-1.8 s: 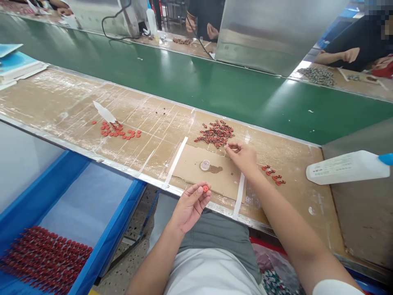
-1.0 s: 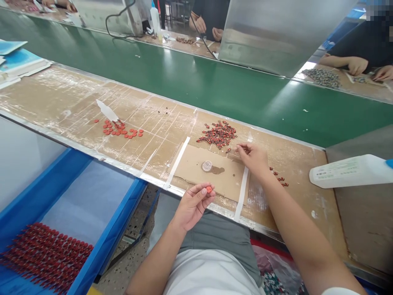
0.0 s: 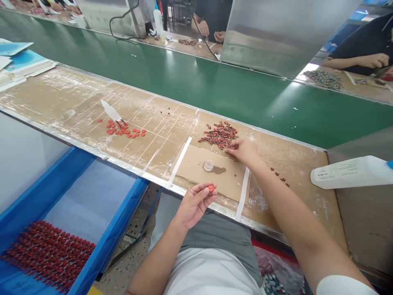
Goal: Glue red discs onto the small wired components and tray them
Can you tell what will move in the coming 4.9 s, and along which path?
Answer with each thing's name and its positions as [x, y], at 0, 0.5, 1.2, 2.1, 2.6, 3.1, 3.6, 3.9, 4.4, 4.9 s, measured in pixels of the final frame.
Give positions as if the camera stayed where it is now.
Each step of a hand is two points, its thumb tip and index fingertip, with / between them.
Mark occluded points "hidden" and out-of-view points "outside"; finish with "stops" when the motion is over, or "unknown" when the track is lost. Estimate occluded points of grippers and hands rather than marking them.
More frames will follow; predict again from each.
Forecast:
small red and black wired component: [227, 149] [229, 154] [215, 159] [212, 162] [219, 176] [215, 185] [213, 186] [211, 187] [215, 191] [213, 187]
right hand: [226, 150]/[230, 150] [227, 154]/[228, 152] [215, 160]/[215, 157] [212, 163]/[211, 160] [221, 180]/[223, 174] [216, 191]/[218, 186] [214, 192]/[215, 187] [213, 193]/[214, 188] [215, 196]/[217, 192] [214, 193]/[216, 188]

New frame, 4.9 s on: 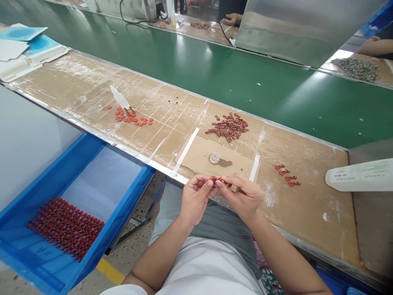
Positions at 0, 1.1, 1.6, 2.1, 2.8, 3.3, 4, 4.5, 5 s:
red disc: [212, 179] [217, 179] [218, 180] [219, 182] [222, 185] [222, 186] [223, 186] [225, 185] [301, 198]
small red and black wired component: [219, 179] [225, 179] [225, 180] [227, 182] [229, 185] [228, 190] [231, 187] [235, 183] [310, 201]
left hand: [212, 181]/[211, 179] [218, 183]/[216, 181] [218, 184]/[216, 179] [220, 190]/[217, 183] [222, 194]/[220, 186] [223, 194]/[221, 187] [224, 194]/[222, 187] [226, 193]/[222, 185] [205, 175]/[211, 177]
right hand: [219, 184]/[222, 179] [222, 184]/[228, 179] [222, 184]/[227, 180] [224, 188]/[229, 181] [226, 190]/[232, 184] [226, 197]/[231, 196] [227, 192]/[234, 188] [232, 188]/[238, 182] [308, 202]/[318, 199]

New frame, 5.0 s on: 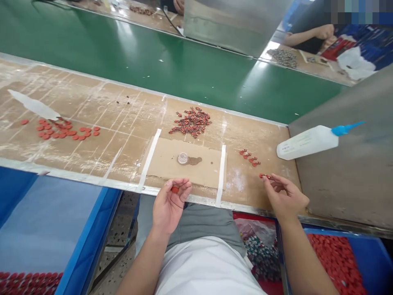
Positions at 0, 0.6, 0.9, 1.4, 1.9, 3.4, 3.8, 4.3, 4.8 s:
red disc: [262, 176] [256, 165] stops
small red and black wired component: [268, 177] [261, 166] stops
red disc: [175, 189] [180, 187] [188, 188] [190, 191] [189, 194] [174, 184] stops
left hand: [172, 181]/[180, 181] [175, 179]/[187, 173] [181, 177]/[196, 172] [186, 184]/[198, 175] [185, 185]/[197, 176] [171, 185]/[172, 179] stops
right hand: [267, 178]/[273, 173] [261, 169]/[269, 162] [238, 191]/[242, 181] [196, 197]/[192, 192] [198, 196]/[197, 190] [193, 136]/[195, 134] [195, 134]/[194, 135] [195, 137]/[196, 139] [193, 140]/[192, 138]

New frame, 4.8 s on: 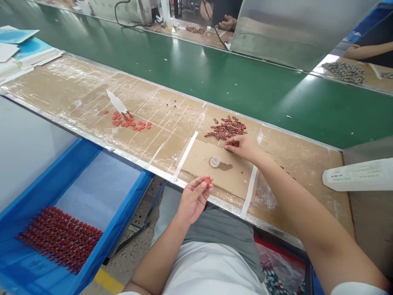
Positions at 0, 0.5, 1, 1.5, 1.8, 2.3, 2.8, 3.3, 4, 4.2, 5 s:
red disc: [208, 181] [209, 181] [209, 180] [209, 180] [208, 179] [212, 180] [214, 183] [213, 183] [212, 184] [215, 184] [220, 186]
small red and black wired component: [227, 144] [230, 150] [221, 155] [219, 156] [221, 154] [226, 174] [223, 182] [220, 182] [219, 183] [221, 184] [228, 187]
left hand: [206, 183]/[207, 177] [208, 184]/[208, 177] [208, 183]/[209, 176] [208, 184]/[209, 177] [206, 181]/[207, 175] [210, 182]/[213, 177] [212, 185]/[214, 179] [211, 185]/[212, 179] [212, 187]/[212, 181] [214, 187]/[214, 181] [219, 190]/[219, 182]
right hand: [227, 147]/[226, 145] [228, 153]/[229, 149] [222, 158]/[221, 154] [219, 160]/[217, 157] [222, 156]/[223, 151] [224, 180]/[228, 171] [222, 188]/[226, 181] [220, 189]/[223, 182] [219, 190]/[220, 183] [220, 190]/[222, 183] [225, 193]/[229, 187]

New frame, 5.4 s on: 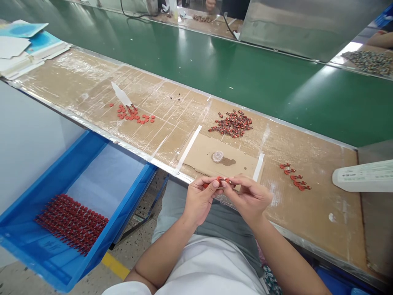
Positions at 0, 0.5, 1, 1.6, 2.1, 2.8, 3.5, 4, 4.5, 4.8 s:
red disc: [220, 179] [222, 181] [222, 180] [224, 179] [225, 180] [227, 181] [307, 199] [312, 196] [308, 194] [308, 194]
small red and black wired component: [227, 180] [231, 182] [231, 180] [232, 178] [232, 180] [235, 181] [316, 203] [320, 198] [314, 194] [314, 194]
red disc: hidden hidden hidden hidden hidden hidden hidden [210, 183] [226, 186] [232, 193]
left hand: [218, 182]/[218, 179] [223, 186]/[222, 181] [224, 186]/[222, 181] [225, 186]/[222, 182] [225, 187]/[222, 182] [227, 187]/[224, 181] [211, 177]/[212, 174] [209, 176]/[214, 172] [217, 174]/[234, 172] [224, 180]/[242, 178]
right hand: [224, 186]/[230, 180] [225, 182]/[232, 178] [226, 181]/[233, 178] [226, 180]/[232, 176] [226, 181]/[232, 177] [228, 181]/[233, 175] [306, 203]/[315, 200] [308, 197]/[317, 192] unknown

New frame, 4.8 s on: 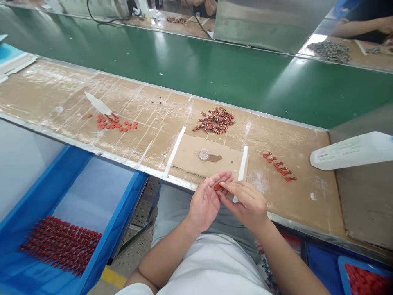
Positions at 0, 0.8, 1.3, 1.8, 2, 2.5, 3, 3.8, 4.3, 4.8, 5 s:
red disc: [218, 188] [224, 188] [202, 179] [193, 177] stops
small red and black wired component: hidden hidden hidden [221, 132] [224, 134] [221, 134] [225, 141] [224, 146] [221, 149] [210, 147] [208, 149]
left hand: [209, 176]/[226, 172] [221, 192]/[225, 182] [201, 181]/[201, 174] [192, 179]/[192, 173] stops
right hand: [222, 195]/[219, 186] [227, 188]/[229, 178] [226, 168]/[228, 161] [222, 132]/[221, 130] [223, 135]/[222, 133] [222, 135]/[222, 135] [226, 141]/[223, 143] [221, 151]/[219, 147] [220, 151]/[218, 149] [210, 149]/[211, 144] [209, 151]/[208, 148]

